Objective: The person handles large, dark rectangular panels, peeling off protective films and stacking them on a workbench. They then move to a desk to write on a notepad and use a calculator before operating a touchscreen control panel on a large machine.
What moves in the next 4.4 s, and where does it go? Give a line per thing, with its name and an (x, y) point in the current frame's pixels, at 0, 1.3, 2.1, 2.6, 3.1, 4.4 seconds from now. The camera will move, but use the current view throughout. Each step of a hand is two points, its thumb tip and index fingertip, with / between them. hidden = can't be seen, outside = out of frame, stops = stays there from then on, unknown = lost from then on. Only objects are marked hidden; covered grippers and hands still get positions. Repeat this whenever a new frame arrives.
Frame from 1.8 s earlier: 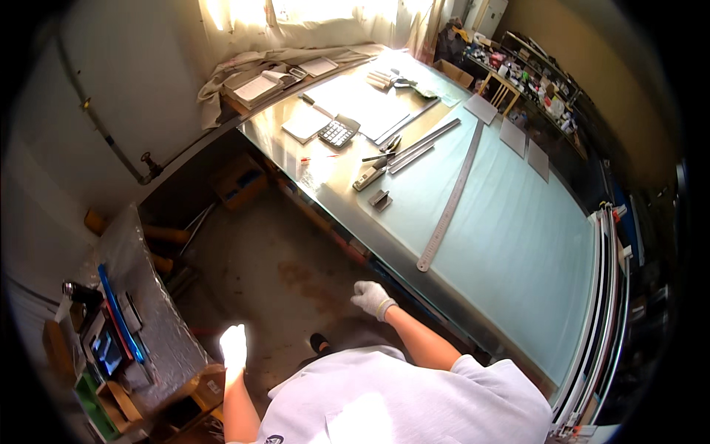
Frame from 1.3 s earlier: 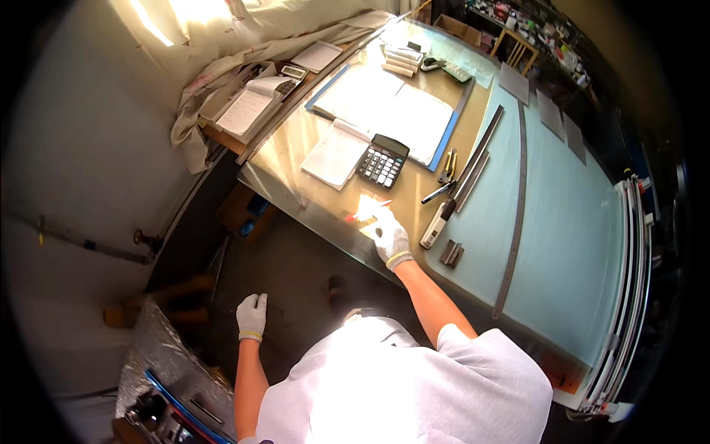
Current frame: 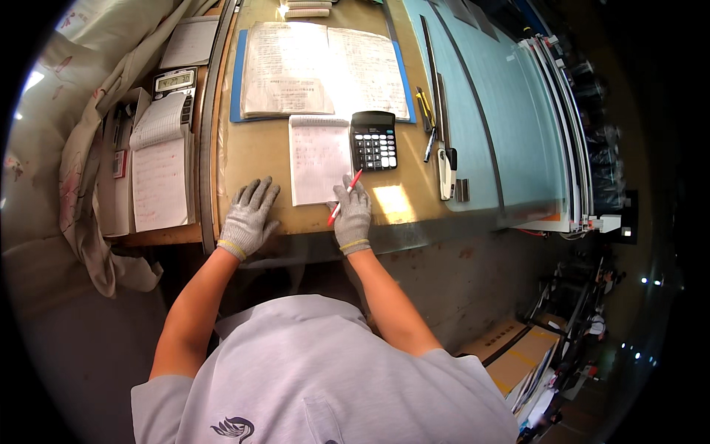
red and white pen: (345, 198) (386, 152) (383, 151) (361, 188) (374, 163) (387, 168)
right hand: (333, 202)/(337, 189) (363, 152)/(391, 132) (368, 150)/(384, 137) (352, 192)/(357, 180) (361, 166)/(367, 153) (381, 160)/(389, 150)

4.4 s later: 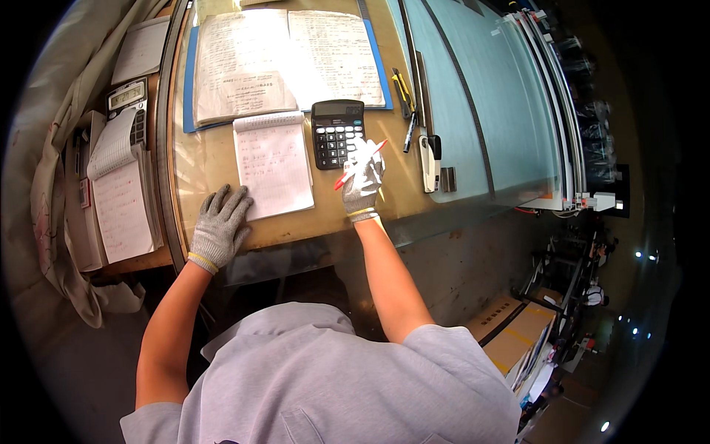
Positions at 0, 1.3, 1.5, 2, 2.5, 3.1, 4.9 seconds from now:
red and white pen: (362, 164) (314, 173) (312, 172) (309, 173) (310, 170) (313, 171) (354, 180)
right hand: (354, 156)/(363, 143) (300, 163)/(297, 154) (286, 167)/(290, 168) (285, 168)/(292, 169) (288, 166)/(294, 168) (292, 165)/(297, 169) (366, 154)/(358, 140)

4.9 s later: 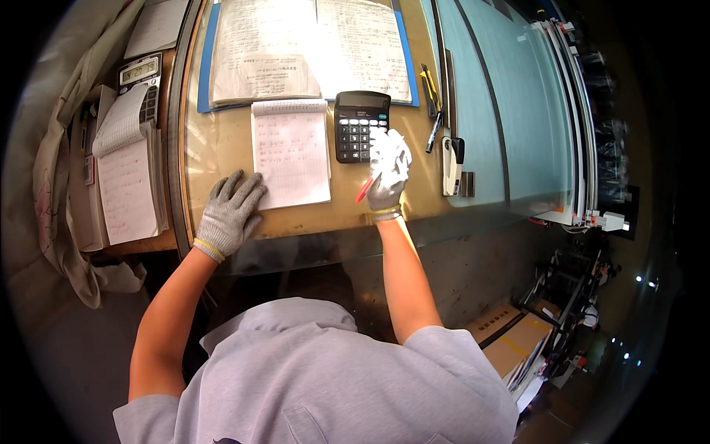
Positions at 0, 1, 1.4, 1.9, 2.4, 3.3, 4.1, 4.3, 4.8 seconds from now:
red and white pen: (374, 176) (346, 172) (381, 171) (372, 170) (387, 162) (378, 146) (379, 147) (379, 147) (404, 171)
right hand: (389, 151)/(382, 135) (349, 152)/(347, 141) (385, 152)/(386, 139) (377, 154)/(375, 145) (404, 147)/(394, 133) (387, 129)/(382, 117) (394, 130)/(385, 118) (394, 130)/(384, 117) (389, 168)/(406, 154)

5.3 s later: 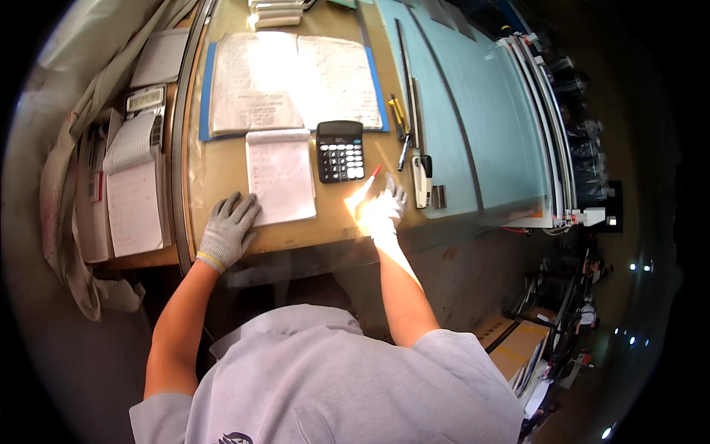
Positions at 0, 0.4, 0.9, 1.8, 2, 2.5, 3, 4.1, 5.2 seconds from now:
left hand: (251, 234)/(253, 207) (217, 212)/(208, 206) (360, 226)/(351, 236) (517, 233)/(512, 229) (523, 225)/(525, 216) (514, 207)/(522, 193) stops
right hand: (373, 192)/(386, 174) (395, 264)/(397, 264) (427, 309)/(430, 311) (463, 321)/(461, 324) (481, 302)/(478, 305) (511, 292)/(510, 294) (498, 297)/(496, 301) (505, 279)/(504, 282) (550, 242)/(549, 244)

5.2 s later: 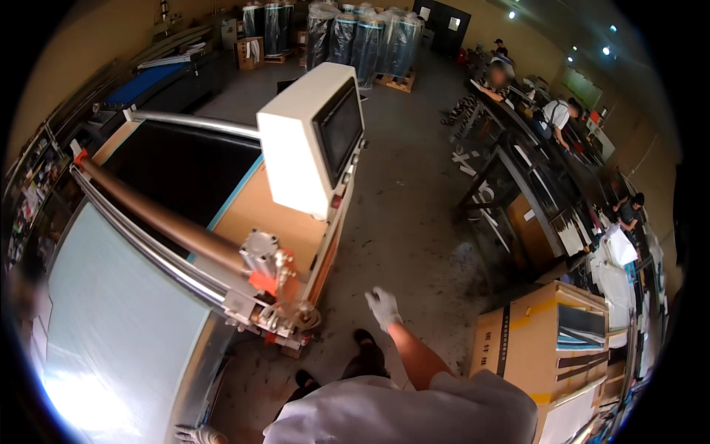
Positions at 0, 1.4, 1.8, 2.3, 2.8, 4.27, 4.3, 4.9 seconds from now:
left hand: (196, 430)/(174, 423) (308, 400)/(305, 399) (322, 409)/(322, 409) (318, 403)/(317, 402) stops
right hand: (371, 294)/(375, 297) (346, 162)/(342, 138) (357, 152)/(355, 131) (354, 147)/(354, 126) (356, 149)/(355, 128) (360, 152)/(356, 136) (360, 152)/(356, 136) (357, 162)/(355, 149)

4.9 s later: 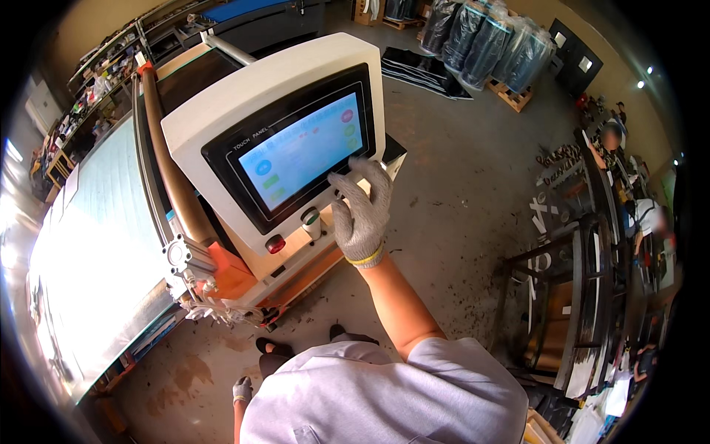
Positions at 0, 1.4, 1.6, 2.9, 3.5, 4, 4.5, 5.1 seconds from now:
left hand: (248, 376)/(250, 376) (250, 374)/(251, 373) (255, 381)/(254, 380) (257, 384)/(257, 383) (294, 329)/(295, 328) (381, 239)/(375, 239) (386, 150)/(380, 153) (361, 94)/(357, 101)
right hand: (332, 198)/(336, 178) (363, 302)/(365, 303) (373, 308)/(374, 310) (377, 313)/(378, 315) (452, 345)/(449, 352) (494, 243)/(493, 249) (514, 214)/(513, 217) (455, 109)/(456, 112)

